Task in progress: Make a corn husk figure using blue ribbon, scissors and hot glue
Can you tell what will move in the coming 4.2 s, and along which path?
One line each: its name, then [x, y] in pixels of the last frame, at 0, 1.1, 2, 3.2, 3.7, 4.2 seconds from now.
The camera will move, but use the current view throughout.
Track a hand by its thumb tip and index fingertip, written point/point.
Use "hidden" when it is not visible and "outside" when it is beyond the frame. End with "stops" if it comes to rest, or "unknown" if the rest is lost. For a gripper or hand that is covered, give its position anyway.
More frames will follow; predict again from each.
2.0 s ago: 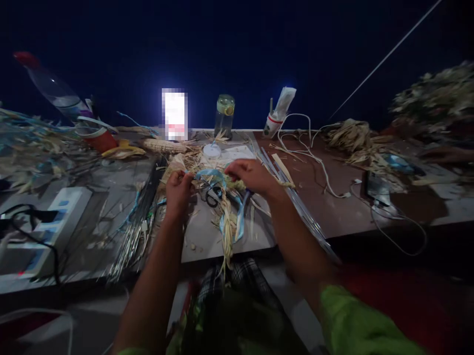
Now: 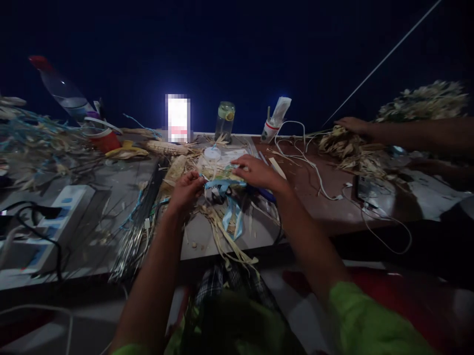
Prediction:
light blue ribbon: [231, 207] [231, 214] [229, 219] [225, 221] [228, 218] [231, 213]
black-handled scissors: [215, 195] hidden hidden hidden [228, 180] [276, 169]
small corn husk flower: [200, 174] [209, 175] [209, 176] [210, 172] [208, 172] [197, 172]
left hand: [205, 179]/[199, 179] [213, 186]/[207, 186] [214, 187]/[207, 187] [213, 184]/[206, 186] [209, 182]/[203, 183] [203, 176]/[196, 181]
right hand: [234, 171]/[230, 165] [219, 191]/[216, 191] [219, 193]/[218, 191] [219, 193]/[219, 192] [231, 187]/[228, 186] [282, 171]/[266, 159]

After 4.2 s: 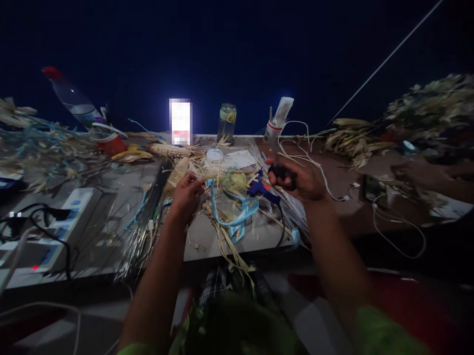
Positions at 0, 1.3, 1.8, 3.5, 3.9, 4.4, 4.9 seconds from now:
black-handled scissors: [277, 171] [234, 195] [232, 195] [228, 196] stops
small corn husk flower: [200, 174] [195, 169] [195, 169] [189, 167] stops
right hand: [284, 172]/[268, 160] [237, 205]/[230, 205] [232, 203]/[227, 204] [231, 199]/[226, 206] stops

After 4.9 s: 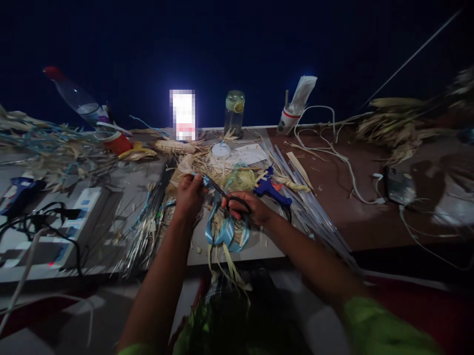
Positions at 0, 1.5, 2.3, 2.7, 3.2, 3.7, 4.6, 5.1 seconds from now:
black-handled scissors: [227, 198] [225, 202] [230, 188] [236, 183] [223, 191] [222, 200] stops
small corn husk flower: [187, 167] [190, 168] [204, 175] [189, 169] [175, 169] [200, 168] [215, 171] [217, 168]
left hand: [202, 173]/[199, 184] [204, 177]/[200, 180] [218, 188]/[215, 190] [204, 177]/[201, 177] [192, 177]/[190, 174] [203, 181]/[203, 177] [210, 183]/[210, 177] [211, 183]/[213, 181]
right hand: [229, 202]/[224, 208] [224, 210]/[221, 209] [233, 190]/[227, 193] [227, 188]/[230, 176] [224, 197]/[228, 192] [211, 178]/[213, 175] [223, 142]/[225, 143] [237, 130]/[237, 136]

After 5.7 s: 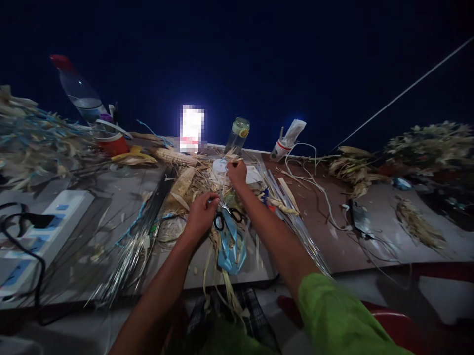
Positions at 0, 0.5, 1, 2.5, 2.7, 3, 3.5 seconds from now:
left hand: [218, 200]/[220, 199] [214, 196]/[215, 194] [213, 195]/[213, 204] [135, 197]/[135, 192] [111, 230]/[104, 235] [128, 231]/[118, 234] [129, 213]/[113, 212]

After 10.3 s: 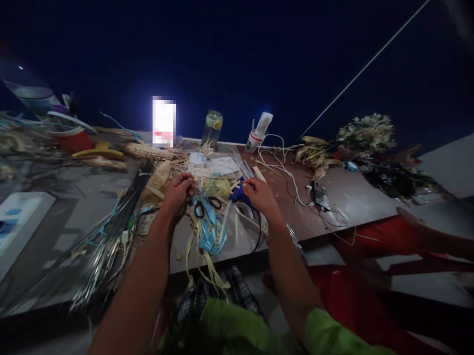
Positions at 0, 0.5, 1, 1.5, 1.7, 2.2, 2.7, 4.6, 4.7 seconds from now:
long corn husk strip: hidden hidden hidden [249, 149] [259, 139] [220, 161] [211, 171] [188, 183] [190, 184]
left hand: [195, 180]/[193, 179] [196, 181]/[193, 179] [194, 180]/[191, 179] [195, 180]/[191, 179] [195, 179]/[191, 179] [198, 180]/[195, 181] [186, 171]/[185, 175] unknown
right hand: [244, 185]/[239, 186] [252, 161]/[248, 156] [231, 167]/[229, 167] [251, 137]/[250, 138] [265, 128]/[263, 131] [222, 138]/[222, 142] [217, 151]/[220, 152] [190, 188]/[187, 184] [192, 184]/[190, 181]

